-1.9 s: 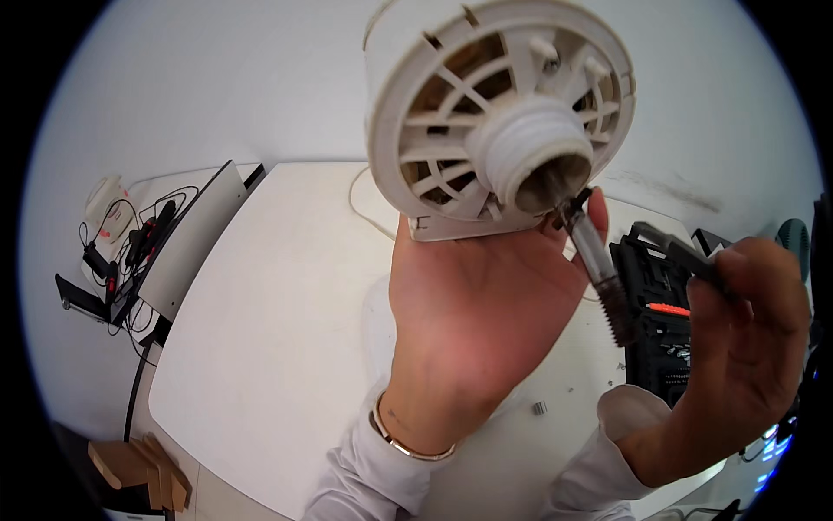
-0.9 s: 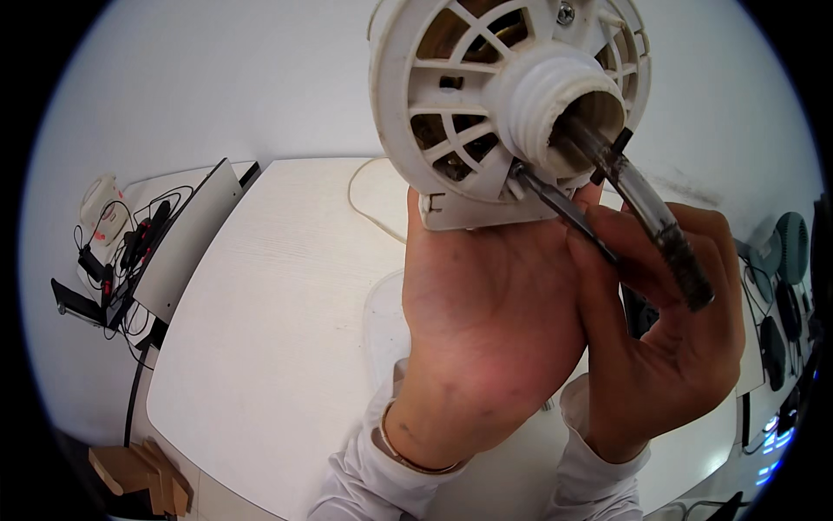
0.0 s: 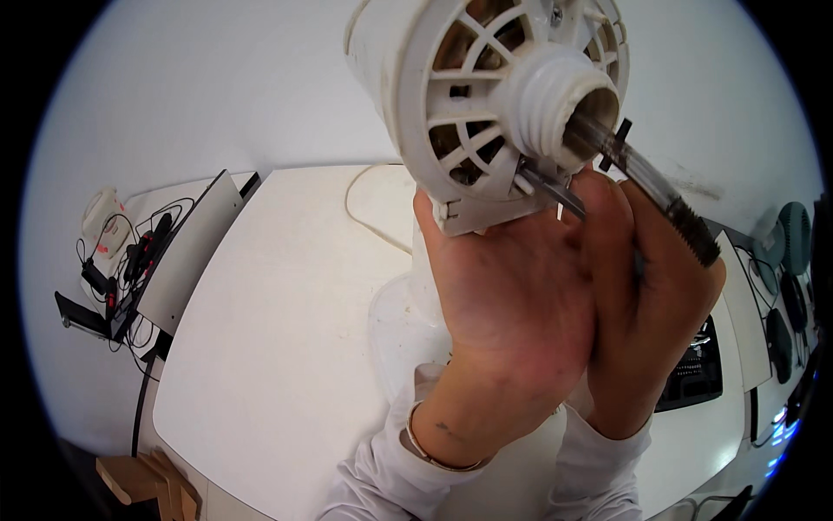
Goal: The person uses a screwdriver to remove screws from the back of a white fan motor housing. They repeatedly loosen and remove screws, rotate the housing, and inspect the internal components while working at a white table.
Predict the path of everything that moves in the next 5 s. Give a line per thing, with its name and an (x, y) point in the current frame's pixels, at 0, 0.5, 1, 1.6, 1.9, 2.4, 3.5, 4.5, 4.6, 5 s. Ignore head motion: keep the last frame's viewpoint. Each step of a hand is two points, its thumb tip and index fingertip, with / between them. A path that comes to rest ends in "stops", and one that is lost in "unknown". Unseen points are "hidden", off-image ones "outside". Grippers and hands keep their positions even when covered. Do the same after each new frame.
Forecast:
white desk fan with motor housing: (495, 111) (498, 119) (489, 121) (498, 102) (493, 99) (493, 101) (490, 102) (495, 103) (497, 102) (477, 97)
metal screwdriver bit: (562, 197) (556, 211) (552, 199) (570, 195) (574, 184) (558, 174) (546, 173) (552, 186) (555, 187) (609, 206)
small silver screw: hidden hidden hidden hidden hidden hidden hidden (521, 170) (519, 186) (509, 243)
left hand: (453, 169)/(538, 132) (461, 181)/(547, 137) (439, 166)/(546, 131) (472, 155)/(557, 135) (466, 151)/(553, 121) (480, 147)/(541, 128) (467, 149)/(540, 130) (484, 150)/(557, 135) (487, 147)/(563, 134) (467, 148)/(538, 121)
right hand: (581, 196)/(592, 198) (552, 242)/(596, 205) (574, 226)/(593, 219) (562, 230)/(580, 192) (580, 201)/(589, 180) (575, 181)/(588, 166) (551, 191)/(565, 180) (567, 219)/(563, 187) (570, 223)/(566, 189) (623, 233)/(609, 179)

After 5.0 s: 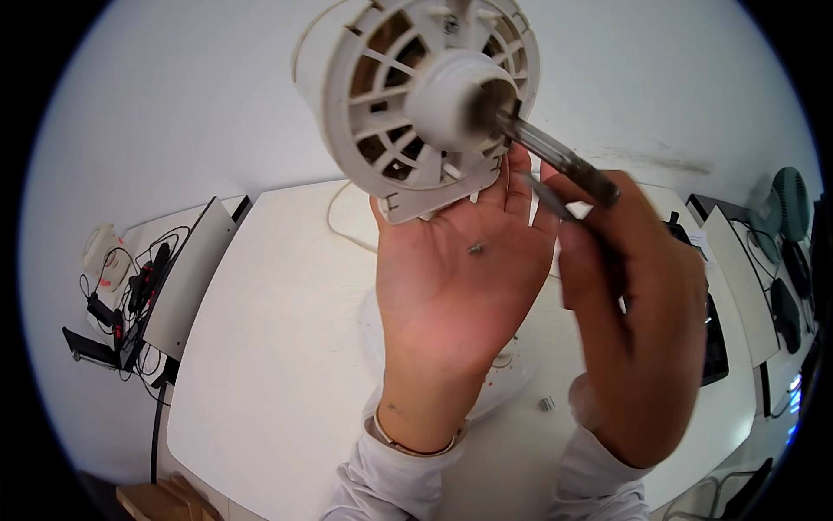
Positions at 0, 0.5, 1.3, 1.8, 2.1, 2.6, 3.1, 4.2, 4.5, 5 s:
white desk fan with motor housing: (419, 111) (406, 109) (419, 107) (384, 129) (392, 133) (395, 136) (396, 132) (418, 106) (446, 109) (449, 112)
metal screwdriver bit: (554, 203) (524, 184) (485, 212) (638, 99) (517, 111) (525, 91) (528, 82) (596, 92) (629, 148) (591, 163)
small silver screw: (476, 247) (460, 259) (529, 193) (581, 141) hidden hidden hidden (510, 144) (506, 196) (500, 196)
left hand: (417, 162)/(482, 125) (407, 162)/(461, 116) (428, 160)/(473, 129) (390, 183)/(462, 140) (375, 198)/(467, 158) (364, 241)/(349, 202) (433, 252)/(384, 167) (409, 225)/(415, 170) (449, 244)/(434, 188) (447, 246)/(342, 158)
right hand: (572, 229)/(553, 175) (547, 251)/(513, 217) (495, 268)/(493, 241) (570, 163)/(583, 140) (465, 182)/(477, 163) (468, 160)/(471, 148) (473, 157)/(480, 130) (507, 159)/(530, 140) (501, 206)/(520, 192) (482, 204)/(502, 191)

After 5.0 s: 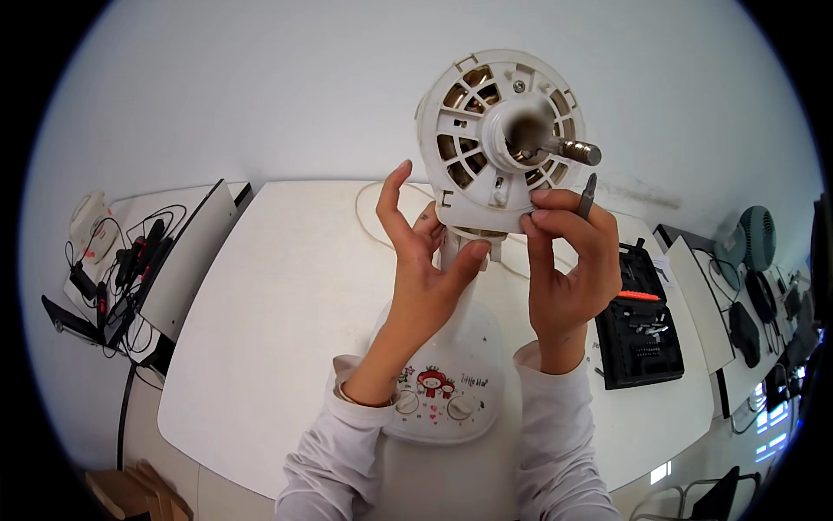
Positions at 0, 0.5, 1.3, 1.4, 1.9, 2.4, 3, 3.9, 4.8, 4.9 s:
metal screwdriver bit: (587, 199) (605, 201) (574, 212) (574, 211) (575, 205) (571, 176) (568, 180) (519, 234) (538, 256) (533, 278)
small silver screw: (532, 212) (536, 220) (522, 214) (523, 213) (522, 203) (522, 192) (523, 214) hidden hidden hidden
left hand: (486, 241)/(407, 167) (481, 244)/(400, 159) (482, 239)/(386, 157) (481, 241)/(406, 159) (483, 240)/(465, 169) (493, 244)/(477, 176) (493, 244)/(479, 179) (480, 255)/(491, 214) (481, 253)/(507, 210) (479, 252)/(506, 208)
right hand: (517, 215)/(537, 210) (534, 227)/(553, 221) (524, 220)/(538, 215) (522, 220)/(537, 213) (526, 223)/(541, 201) (516, 201)/(538, 199) (511, 221)/(538, 210) (483, 268)/(502, 264) (537, 276)/(538, 268) (549, 290)/(546, 276)

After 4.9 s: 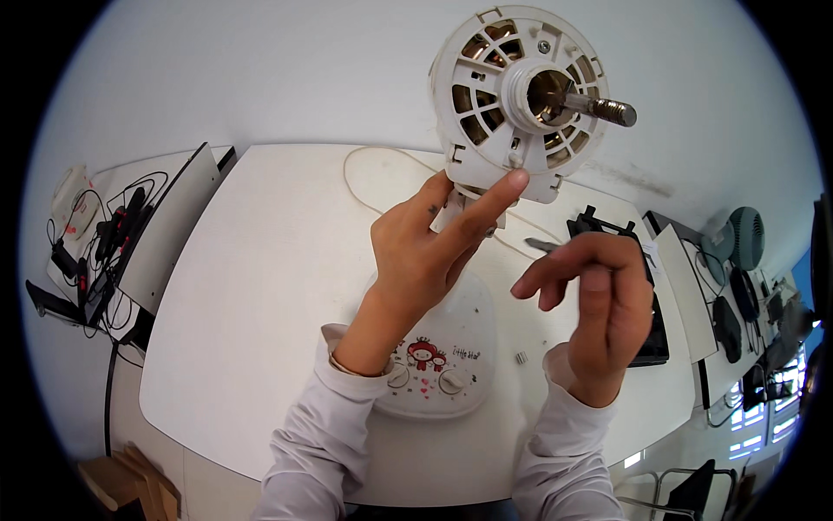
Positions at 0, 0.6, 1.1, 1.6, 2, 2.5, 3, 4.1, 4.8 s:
white desk fan with motor housing: (515, 115) (516, 115) (514, 114) (513, 114) (515, 114) (478, 196) (495, 122) (500, 112) (515, 129)
metal screwdriver bit: (544, 246) (523, 246) (506, 245) (503, 243) (516, 239) (628, 331) hidden (579, 242) (600, 235)
small silver screw: hidden hidden hidden hidden hidden (558, 293) (558, 293) (563, 228) (472, 67)
left hand: (481, 217)/(519, 171) (479, 221)/(516, 169) (470, 216)/(508, 165) (467, 206)/(476, 141) (477, 194)/(488, 140) (447, 183)/(439, 117) (489, 221)/(436, 139) (485, 235)/(437, 164) (508, 257)/(467, 177)
right hand: (561, 260)/(558, 244) (512, 260)/(532, 241) (490, 263)/(521, 248) (491, 261)/(518, 246) (522, 241)/(547, 231) (638, 337)/(629, 327) (567, 273)/(562, 280) (560, 236)/(563, 230) (528, 193)/(543, 167)

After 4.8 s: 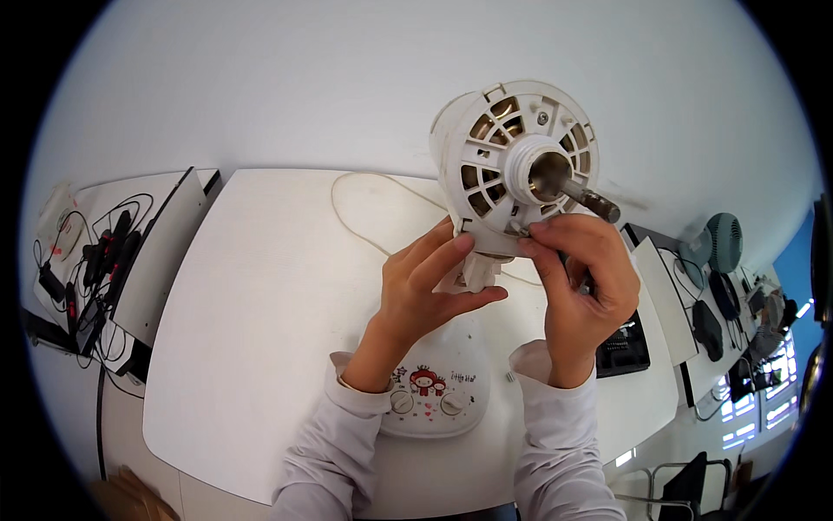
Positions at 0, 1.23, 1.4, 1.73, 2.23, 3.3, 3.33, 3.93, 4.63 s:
metal screwdriver bit: (586, 284) (564, 280) (559, 280) (561, 280) (573, 267) (572, 284) (577, 286) (581, 279) (586, 265)
small silver screw: (525, 232) (504, 209) (514, 214) (538, 226) (490, 214) (551, 231) (549, 230) (521, 226) (604, 256)
left hand: (501, 293)/(468, 230) (500, 279)/(425, 196) (492, 265)/(403, 178) (483, 234)/(433, 171) (481, 235)/(449, 200) (480, 230)/(447, 195) (480, 231)/(448, 196) (481, 235)/(446, 194) (470, 227)/(444, 198)
right hand: (523, 245)/(539, 227) (526, 233)/(528, 219) (532, 233)/(526, 217) (523, 228)/(532, 215) (530, 218)/(536, 202) (543, 230)/(543, 211) (544, 230)/(545, 211) (528, 231)/(544, 212) (533, 222)/(546, 208)

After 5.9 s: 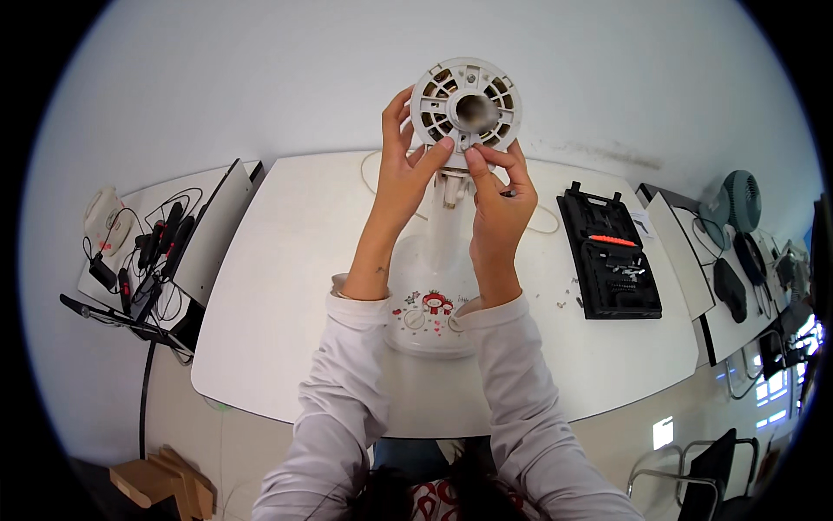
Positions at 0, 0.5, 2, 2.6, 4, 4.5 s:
white desk fan with motor housing: (465, 122) (468, 132) (470, 128) (468, 128) (488, 127) (488, 123)
metal screwdriver bit: (508, 194) (509, 207) (503, 227) (501, 222) (512, 206) (533, 202)
left hand: (450, 141)/(408, 90) (454, 157)/(416, 87) (469, 176)/(441, 105) (467, 170)/(436, 104) (490, 179)/(429, 127) (479, 166)/(431, 132)
right hand: (472, 155)/(474, 148) (472, 165)/(474, 155) (490, 175)/(500, 170) (489, 171)/(501, 166) (502, 161)/(512, 158) (509, 162)/(515, 157)

